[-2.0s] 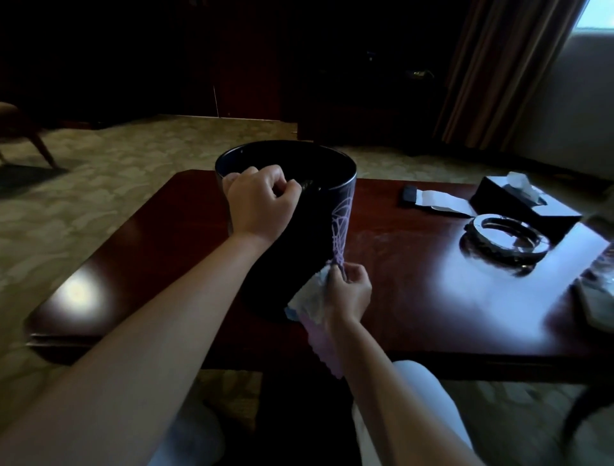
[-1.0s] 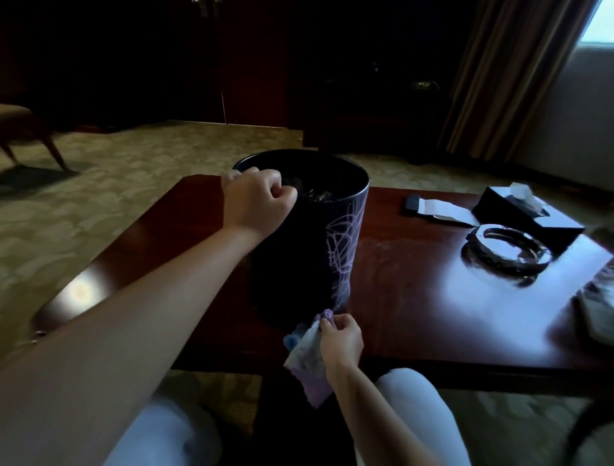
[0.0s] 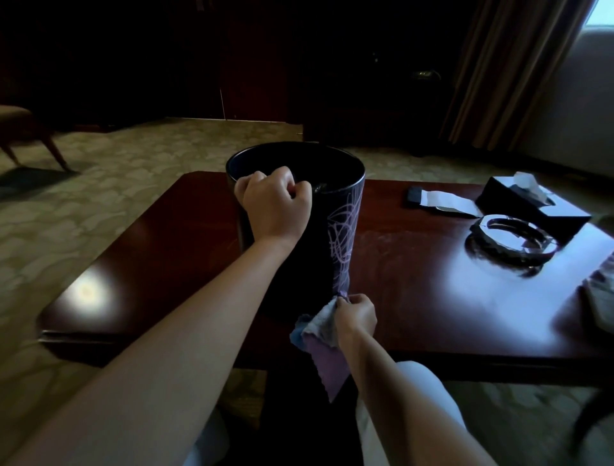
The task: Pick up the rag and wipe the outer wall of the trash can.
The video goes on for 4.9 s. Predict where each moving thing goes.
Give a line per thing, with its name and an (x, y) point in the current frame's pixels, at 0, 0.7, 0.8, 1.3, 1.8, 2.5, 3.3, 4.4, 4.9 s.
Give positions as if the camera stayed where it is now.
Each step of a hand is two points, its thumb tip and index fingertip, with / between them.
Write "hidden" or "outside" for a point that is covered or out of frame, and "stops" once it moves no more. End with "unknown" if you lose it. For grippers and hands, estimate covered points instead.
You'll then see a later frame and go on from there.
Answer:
purple, grey and blue rag: (322, 344) (315, 350) (313, 352) (309, 345) (306, 292) (296, 245) (305, 339) (321, 340) (321, 349)
left hand: (297, 182)/(292, 199) (297, 181)/(291, 197) (297, 181)/(291, 196) (289, 180)/(280, 194) (292, 179)/(282, 193) (286, 167)/(279, 193) (287, 169)/(279, 196) (288, 178)/(281, 196) (290, 177)/(281, 195)
right hand: (344, 295)/(343, 299) (325, 303)/(326, 314) (325, 305)/(324, 315) (338, 297)/(336, 297) (335, 243)/(338, 248) (340, 191)/(339, 201) (344, 297)/(342, 296) (351, 290)/(347, 293) (338, 301)/(336, 306)

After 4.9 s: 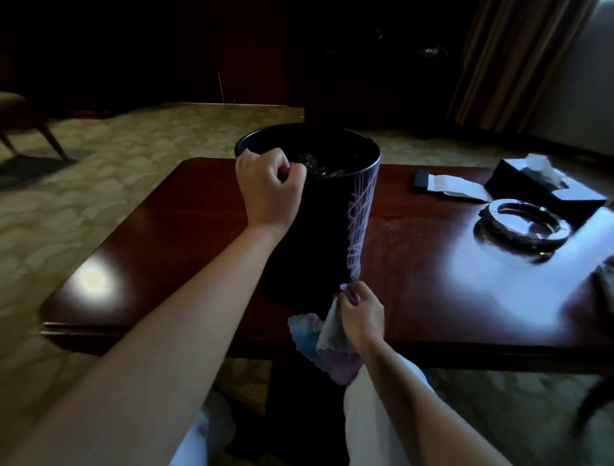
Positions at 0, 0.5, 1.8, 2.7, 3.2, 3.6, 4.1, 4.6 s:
left hand: (293, 162)/(283, 182) (289, 164)/(281, 182) (336, 181)/(304, 179) (314, 186)/(285, 180) stops
right hand: (343, 291)/(341, 296) (354, 281)/(349, 284) (349, 289)/(352, 298) (335, 291)/(339, 301) (346, 287)/(347, 299) (341, 289)/(347, 302) (349, 284)/(347, 290) (345, 288)/(342, 289)

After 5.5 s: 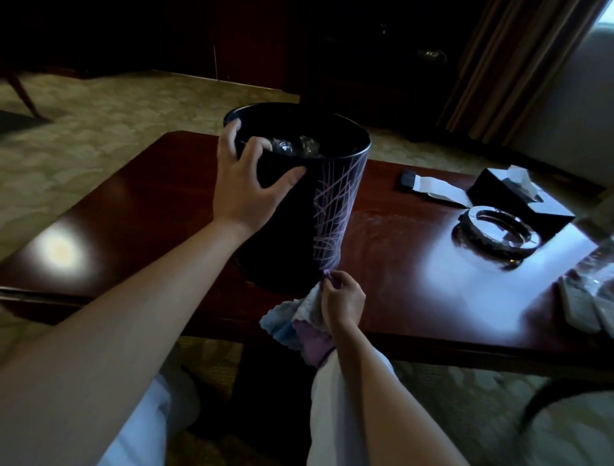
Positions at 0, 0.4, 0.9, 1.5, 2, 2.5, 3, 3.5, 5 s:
purple, grey and blue rag: (302, 324) (306, 324) (302, 321) (298, 311) (297, 304) (293, 288) (287, 272) (294, 238) (285, 229)
left hand: (300, 168)/(271, 157) (300, 167)/(272, 157) (299, 168)/(272, 156) (300, 168)/(272, 156) (299, 168)/(273, 156) (286, 159)/(273, 157) (279, 153)/(274, 156) (273, 151)/(275, 156) (256, 143)/(270, 155)
right hand: (326, 274)/(322, 272) (324, 276)/(322, 278) (323, 272)/(324, 275) (323, 254)/(327, 265) (321, 251)/(322, 261) (320, 233)/(323, 239) (326, 216)/(322, 221) (335, 184)/(329, 192) (299, 162)/(298, 165)

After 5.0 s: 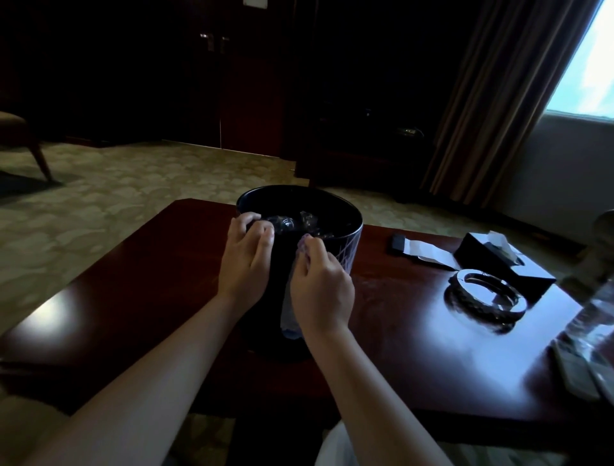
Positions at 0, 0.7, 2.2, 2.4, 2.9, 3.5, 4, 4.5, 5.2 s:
purple, grey and blue rag: (290, 303) (301, 299) (302, 335) (310, 367) (297, 374) (296, 395) (306, 390) (311, 389) (304, 391)
left hand: (267, 229)/(277, 236) (293, 230)/(278, 235) (293, 229)/(281, 238) (293, 230)/(281, 239) (295, 230)/(284, 239) (293, 228)/(283, 237) stops
right hand: (303, 244)/(301, 245) (328, 244)/(329, 254) (341, 278)/(339, 284) (330, 306)/(329, 311) (330, 322)/(326, 328) (319, 343)/(317, 355) (334, 336)/(329, 344) (334, 333)/(334, 340) (330, 337)/(325, 342)

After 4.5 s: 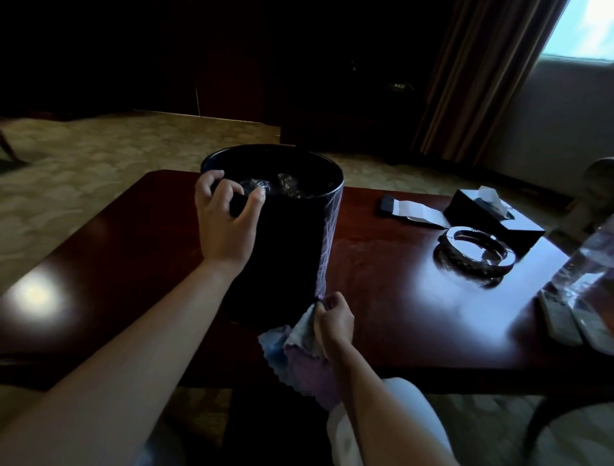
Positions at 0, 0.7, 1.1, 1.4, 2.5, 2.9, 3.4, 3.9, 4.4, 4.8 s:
black patterned trash can: (274, 233) (271, 235) (271, 236) (272, 237) (275, 237) (287, 241) (302, 243) stops
purple, grey and blue rag: (298, 356) (292, 358) (287, 364) (283, 363) (287, 364) (292, 362) (300, 356) (300, 269) (303, 265) (301, 261)
left hand: (262, 189)/(251, 201) (259, 189)/(250, 202) (261, 189)/(249, 201) (263, 189)/(247, 202) (276, 184)/(229, 173) (274, 184)/(218, 175) (296, 183)/(253, 152) (293, 185)/(297, 199) (286, 187)/(287, 208) (281, 188)/(289, 208)
right hand: (320, 299)/(321, 306) (315, 304)/(311, 309) (312, 307)/(312, 317) (311, 308)/(310, 317) (312, 306)/(312, 320) (318, 302)/(316, 317) (332, 299)/(331, 303) (335, 206)/(336, 214) (343, 207)/(339, 209) (342, 206)/(335, 210)

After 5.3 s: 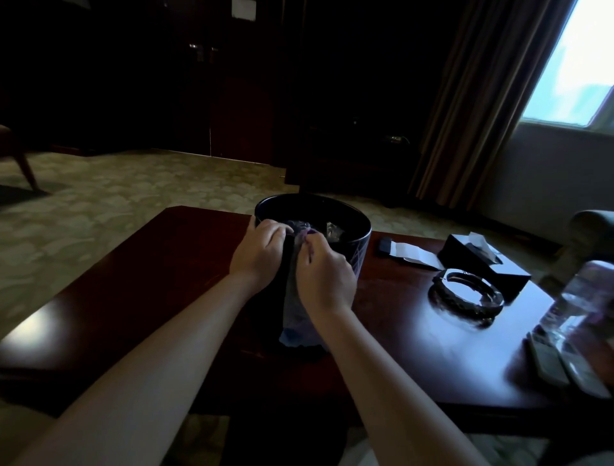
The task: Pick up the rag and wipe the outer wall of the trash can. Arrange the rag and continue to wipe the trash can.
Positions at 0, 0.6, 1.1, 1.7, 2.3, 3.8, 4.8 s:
purple, grey and blue rag: (295, 303) (301, 300) (306, 294) (308, 288) (317, 301) (310, 305) (315, 307)
left hand: (279, 224)/(293, 230) (266, 218)/(285, 222) (271, 227)/(287, 227) (272, 227)/(287, 230) (302, 233)/(290, 238) (315, 229)/(308, 251) (318, 229)/(313, 248)
right hand: (309, 236)/(305, 236) (316, 238)/(311, 231) (322, 237)/(318, 232) (338, 243)/(331, 235) (342, 247)/(343, 228) (335, 261)/(341, 256) (325, 302)/(333, 267)

